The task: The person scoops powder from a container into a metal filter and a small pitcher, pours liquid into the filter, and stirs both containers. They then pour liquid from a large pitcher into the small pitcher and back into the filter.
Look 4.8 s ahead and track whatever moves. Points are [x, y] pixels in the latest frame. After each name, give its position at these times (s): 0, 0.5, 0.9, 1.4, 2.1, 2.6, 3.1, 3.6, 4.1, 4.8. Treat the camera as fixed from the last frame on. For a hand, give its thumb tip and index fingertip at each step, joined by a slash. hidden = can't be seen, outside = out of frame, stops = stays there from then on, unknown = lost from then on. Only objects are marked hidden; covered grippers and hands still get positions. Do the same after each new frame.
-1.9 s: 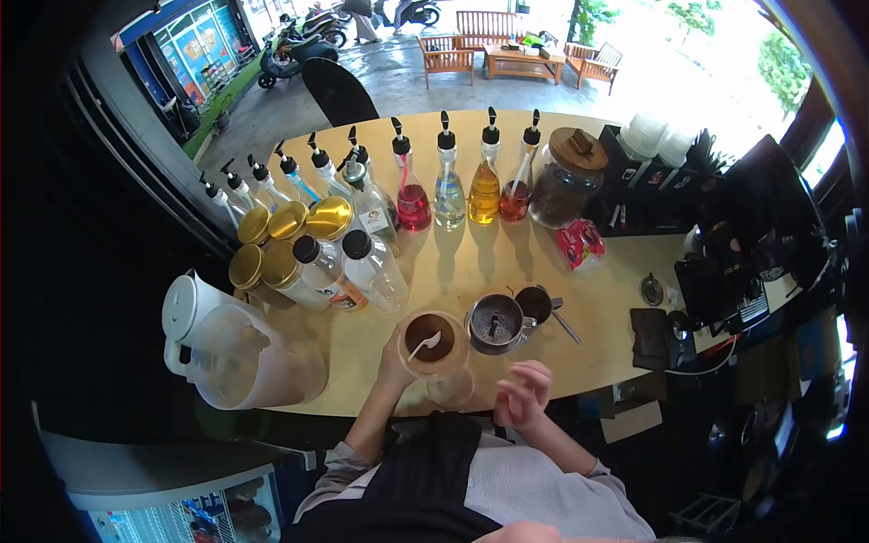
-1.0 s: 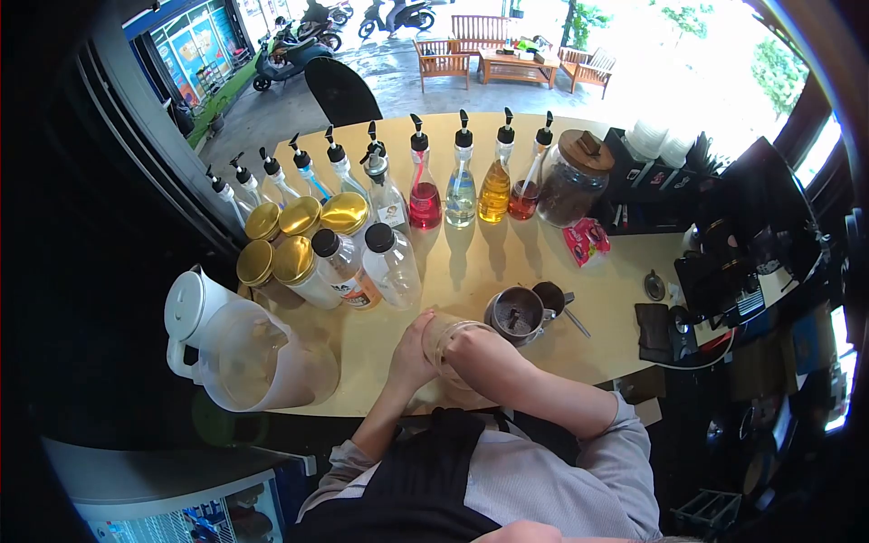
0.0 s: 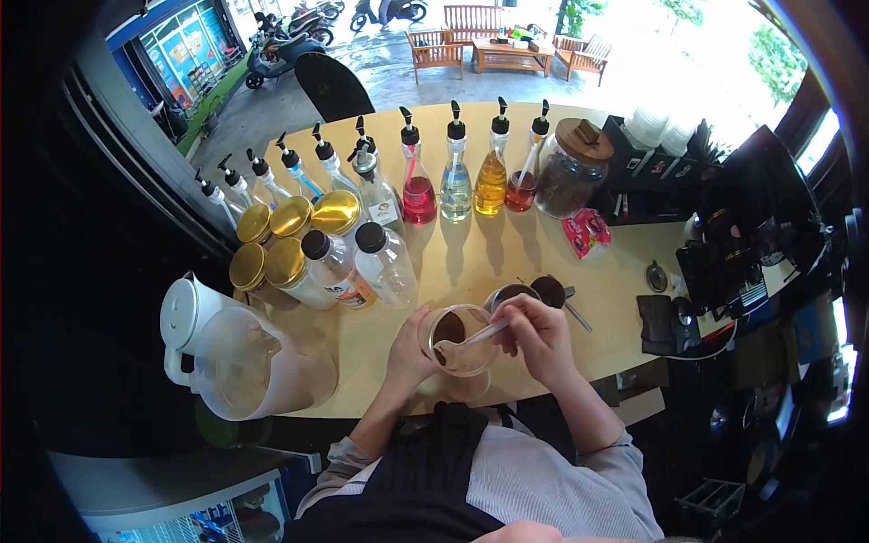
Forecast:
clear plastic powder container: [458, 341] [454, 329] [452, 319] [437, 318] [430, 325] stops
white plastic spoon: [471, 338] [504, 311] [527, 299] [558, 294] [550, 293] [548, 294] [545, 286] [548, 280] stops
left hand: [454, 349]/[427, 305] [462, 345]/[433, 296] [469, 328]/[450, 292] [464, 341]/[435, 298] stops
right hand: [511, 305]/[496, 318] [562, 280]/[546, 290] [584, 271]/[568, 277] [608, 266]/[595, 272] [591, 260]/[580, 268] [586, 259]/[575, 268] [584, 253]/[573, 261] [589, 250]/[577, 256] [597, 250]/[588, 256] [596, 253]/[586, 258]

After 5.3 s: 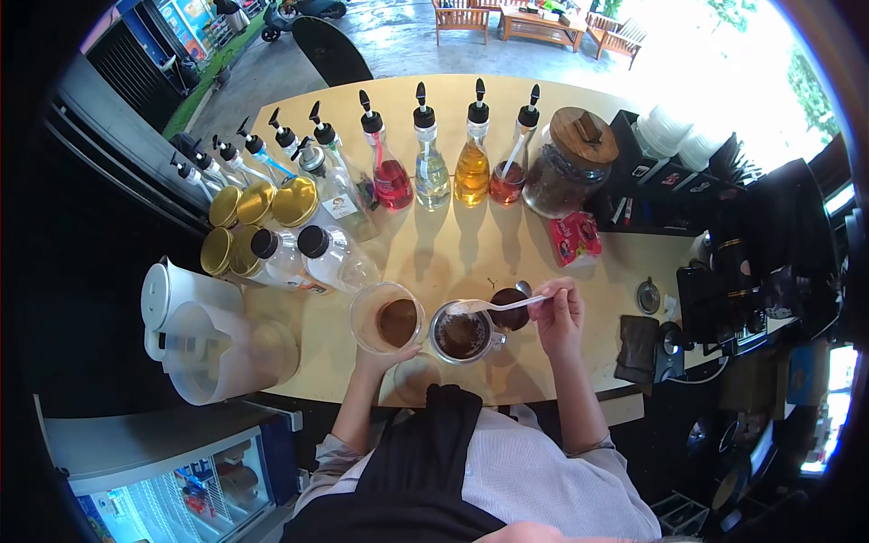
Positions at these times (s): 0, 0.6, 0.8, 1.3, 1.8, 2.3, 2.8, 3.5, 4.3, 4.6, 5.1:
clear plastic powder container: [388, 320] [380, 331] [372, 334] [360, 342] [351, 357] [352, 345] [346, 350] [359, 343] [409, 284] [425, 255] [442, 228]
white plastic spoon: [498, 305] [411, 364] [390, 346] [367, 325] hidden hidden hidden hidden hidden hidden hidden
round translucent container lid: [417, 379] [417, 379] [417, 379] [419, 376] [354, 362] [353, 345] [352, 347] [354, 351] [411, 266] [422, 238] [439, 209]
left hand: [418, 343]/[390, 297] [412, 352]/[383, 307] [410, 356]/[387, 316] [397, 360]/[376, 323] [388, 356]/[376, 320] [387, 366]/[377, 350] [392, 365]/[380, 328] [396, 365]/[385, 326] [429, 315]/[398, 284] [447, 292]/[409, 268] [454, 267]/[420, 259]
right hand: [563, 285]/[547, 289] [461, 379]/[459, 366] [379, 390]/[371, 380] [408, 404]/[405, 376] [349, 405]/[333, 371] [325, 374]/[325, 318] [331, 366]/[333, 310] [359, 368]/[325, 314] [552, 278]/[551, 271] [536, 298]/[536, 300] [532, 294]/[531, 312]

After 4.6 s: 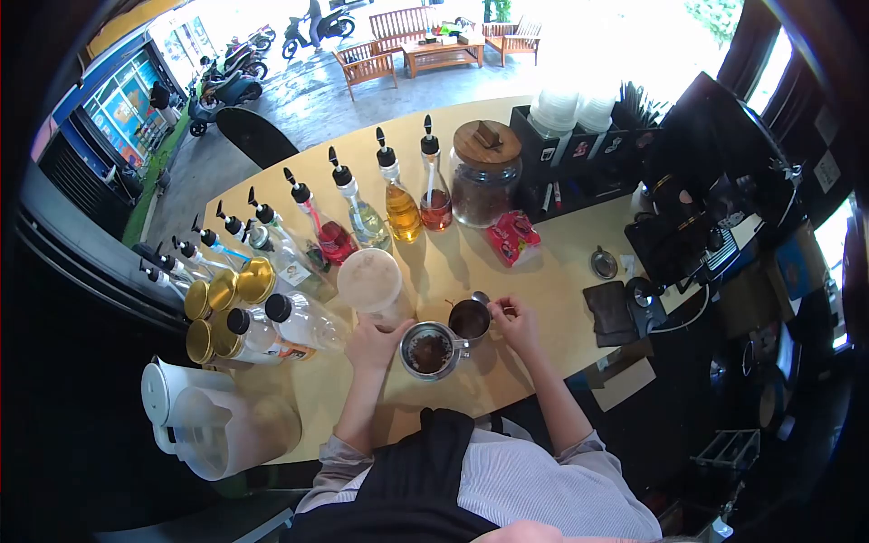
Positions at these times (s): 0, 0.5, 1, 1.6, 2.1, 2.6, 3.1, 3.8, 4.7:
clear plastic powder container: [375, 293] [382, 266] stops
round translucent container lid: [369, 280] [375, 250] stops
small steel pitcher: [470, 319] [469, 319] [485, 302] [458, 307] [445, 305] [437, 304] [432, 305] [423, 307] [439, 300]
left hand: [410, 322]/[371, 312] [408, 298]/[378, 301] [377, 347]/[399, 346] [388, 343]/[414, 333] [397, 338]/[423, 327] [409, 335]/[431, 325] [428, 339]/[434, 326] [422, 334]/[433, 325] [444, 351]/[434, 328]
right hand: [491, 301]/[493, 304] [487, 299]/[491, 315] [510, 263]/[515, 287] [470, 260]/[500, 282] [446, 270]/[480, 287] [434, 275]/[469, 290] [428, 281]/[462, 294] [416, 286]/[454, 301] [435, 285]/[465, 297]

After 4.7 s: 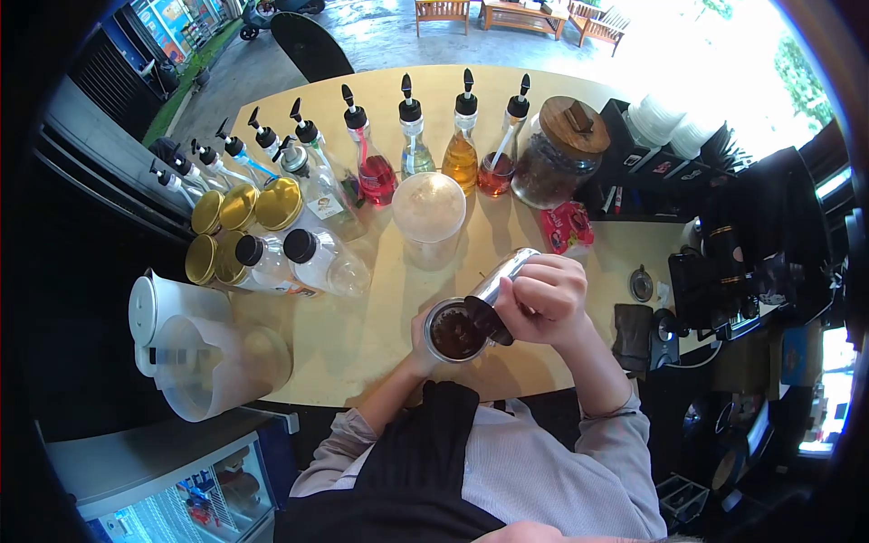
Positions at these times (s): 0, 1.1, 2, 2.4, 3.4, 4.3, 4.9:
small steel pitcher: [501, 295] [498, 299] [494, 296] [505, 294] [522, 284] [513, 303] [513, 303]
long metal spoon: hidden hidden hidden hidden [542, 311] [542, 311] [554, 297]
left hand: [469, 332]/[464, 303] [470, 330]/[464, 304] [465, 316]/[463, 300] [469, 332]/[466, 304] [445, 316]/[460, 302] [454, 324]/[455, 307] [455, 326]/[456, 308]
right hand: [501, 277]/[531, 301] [498, 285]/[526, 309] [489, 288]/[520, 309] [501, 281]/[530, 303] [553, 243]/[553, 270] [556, 296]/[549, 298] [558, 304]/[563, 303]

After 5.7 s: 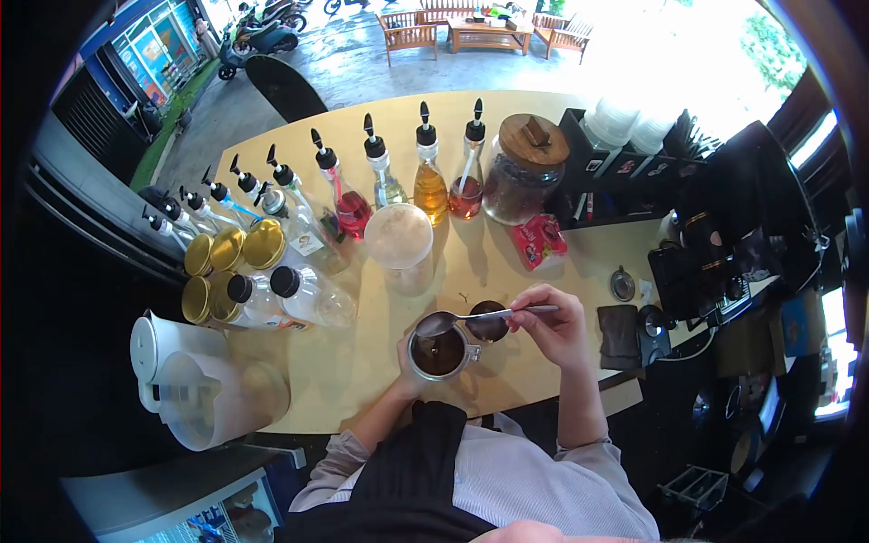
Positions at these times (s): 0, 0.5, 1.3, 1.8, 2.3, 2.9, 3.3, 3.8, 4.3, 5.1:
long metal spoon: [485, 316] [460, 329] [459, 340] [463, 328] [461, 323] [465, 337] [461, 334] [463, 345] [533, 288] [535, 321]
left hand: [447, 350]/[443, 326] [442, 345]/[444, 327] [445, 352]/[442, 331] [443, 347]/[442, 328] [442, 347]/[443, 331] [440, 341]/[445, 327] [442, 343]/[444, 327] [443, 344]/[445, 327] [442, 347]/[437, 321] [426, 341]/[432, 322]
right hand: [514, 311]/[512, 302] [480, 339]/[473, 329] [476, 354]/[469, 344] [476, 343]/[472, 336] [479, 338]/[479, 331] [468, 345]/[468, 340] [462, 344]/[466, 335] [477, 352]/[479, 342] [553, 294]/[546, 289] [522, 322]/[514, 310]

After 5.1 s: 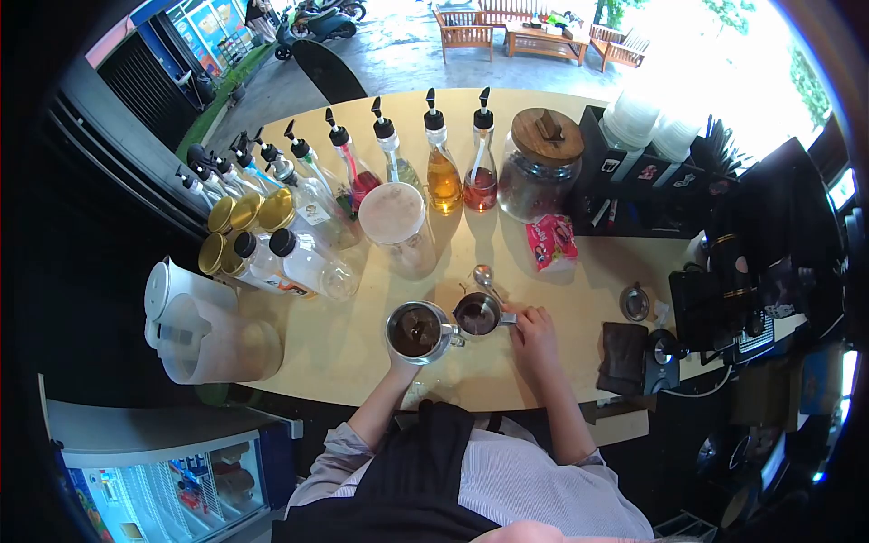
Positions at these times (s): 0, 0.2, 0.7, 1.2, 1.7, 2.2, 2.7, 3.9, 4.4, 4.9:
small steel pitcher: [478, 314] [478, 315] [482, 307] [431, 276] [412, 268] [403, 266] [395, 275] [407, 261] [402, 263] [400, 271]
left hand: [414, 325]/[425, 307] [411, 323]/[423, 306] [427, 328]/[426, 308] [433, 335]/[432, 309] [438, 334]/[439, 310] [430, 328]/[433, 306] [430, 325]/[433, 303] [435, 327]/[440, 307] [432, 323]/[437, 304] [432, 318]/[439, 302]
right hand: [517, 322]/[510, 308] [512, 313]/[511, 309] [518, 276]/[512, 302] [450, 239]/[480, 263] [416, 253]/[450, 271] [403, 263]/[434, 281] [394, 278]/[424, 292] [412, 274]/[443, 284] [400, 277]/[431, 288] [397, 290]/[431, 300]

